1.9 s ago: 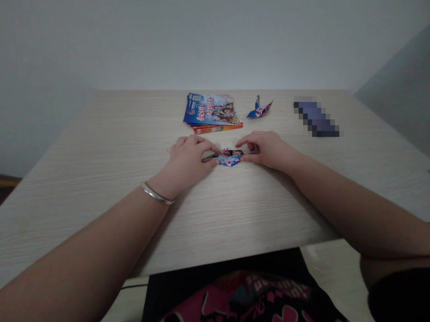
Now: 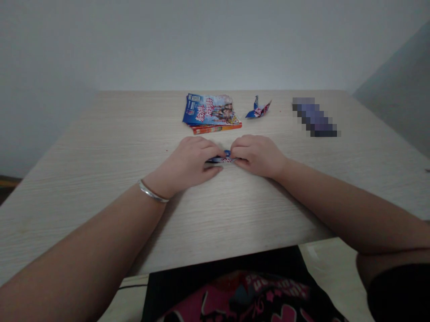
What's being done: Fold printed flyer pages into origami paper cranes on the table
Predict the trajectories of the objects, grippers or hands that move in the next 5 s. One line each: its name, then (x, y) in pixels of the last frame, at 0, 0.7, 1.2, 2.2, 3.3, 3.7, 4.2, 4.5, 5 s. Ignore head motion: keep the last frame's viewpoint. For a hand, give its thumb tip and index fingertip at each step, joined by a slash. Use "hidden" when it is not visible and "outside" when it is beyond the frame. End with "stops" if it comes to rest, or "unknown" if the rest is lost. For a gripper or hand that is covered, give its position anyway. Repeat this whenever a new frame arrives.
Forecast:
left hand: (221, 165)/(222, 160) (220, 164)/(217, 168) (217, 160)/(216, 164) (218, 159)/(214, 165) (217, 158)/(216, 160) (215, 158)/(215, 160) (215, 158)/(215, 159) (215, 157)/(215, 159) (212, 159)/(222, 160)
right hand: (234, 158)/(233, 161) (231, 164)/(232, 167) (230, 164)/(227, 164) (227, 157)/(227, 160) (224, 156)/(230, 160) (224, 156)/(230, 159) (225, 156)/(229, 156) (228, 157)/(230, 156) (232, 159)/(232, 158)

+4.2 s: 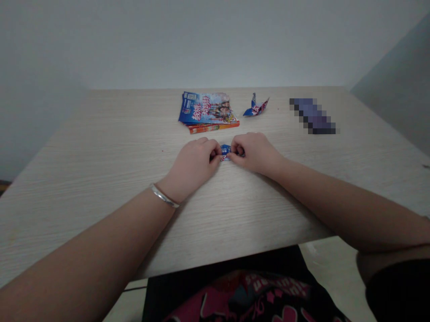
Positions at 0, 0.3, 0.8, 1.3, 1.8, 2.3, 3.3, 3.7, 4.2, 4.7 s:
left hand: (219, 157)/(218, 157) (218, 156)/(219, 158) (215, 158)/(226, 159) (222, 164)/(228, 161) (221, 164)/(226, 162) (218, 163)/(217, 168) (219, 157)/(220, 154) (228, 164)/(227, 156) (219, 158)/(222, 162) (223, 160)/(221, 164)
right hand: (228, 154)/(233, 154) (232, 155)/(234, 154) (236, 157)/(236, 156) (236, 158)/(232, 161) (248, 158)/(239, 161) (247, 159)/(243, 163) (240, 158)/(233, 162) (239, 157)/(230, 158) (233, 162)/(232, 162) (232, 157)/(231, 160)

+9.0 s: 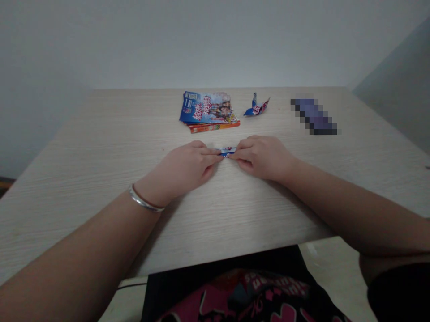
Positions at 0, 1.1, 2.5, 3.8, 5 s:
left hand: (218, 166)/(222, 163) (213, 163)/(208, 164) (219, 158)/(218, 152) (219, 157)/(218, 156) (217, 158)/(214, 163)

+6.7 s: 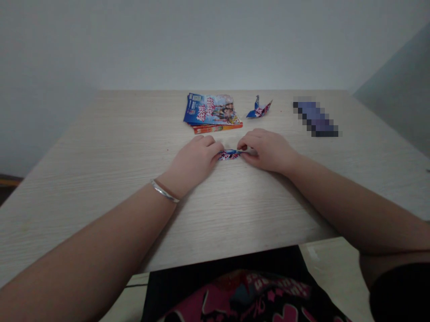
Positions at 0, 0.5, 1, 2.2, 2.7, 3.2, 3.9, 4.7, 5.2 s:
partly folded blue printed flyer paper: (228, 155) (229, 156) (232, 154) (230, 153) (229, 158) (229, 157) (232, 147) (234, 148) (230, 149)
left hand: (217, 155)/(219, 156) (218, 155)/(215, 159) (216, 151)/(216, 147) (224, 153)/(222, 157) (224, 157)/(222, 160) (225, 159)/(223, 162) (227, 162)/(233, 153) (228, 163)/(232, 156) (229, 158)/(231, 156)
right hand: (242, 154)/(237, 152) (240, 155)/(237, 155) (244, 152)/(242, 152) (235, 149)/(235, 152) (232, 157)/(231, 157) (231, 159)/(231, 161) (240, 150)/(239, 149) (258, 145)/(254, 148) (236, 153)/(234, 152)

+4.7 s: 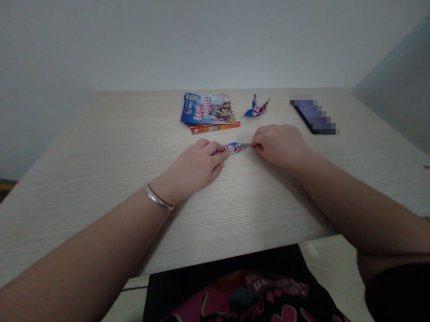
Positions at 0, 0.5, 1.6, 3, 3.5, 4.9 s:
partly folded blue printed flyer paper: (230, 148) (227, 150) (227, 153) (229, 159) (228, 160) (230, 163)
left hand: (224, 164)/(228, 157) (225, 160)/(228, 157) (219, 155)/(218, 150) (223, 163)/(222, 162) (223, 165)/(222, 160) (225, 163)/(219, 162)
right hand: (256, 145)/(252, 148) (233, 154)/(231, 153) (232, 156)/(230, 155) (236, 158)/(235, 160) (236, 157)/(235, 159) (236, 162)/(235, 160)

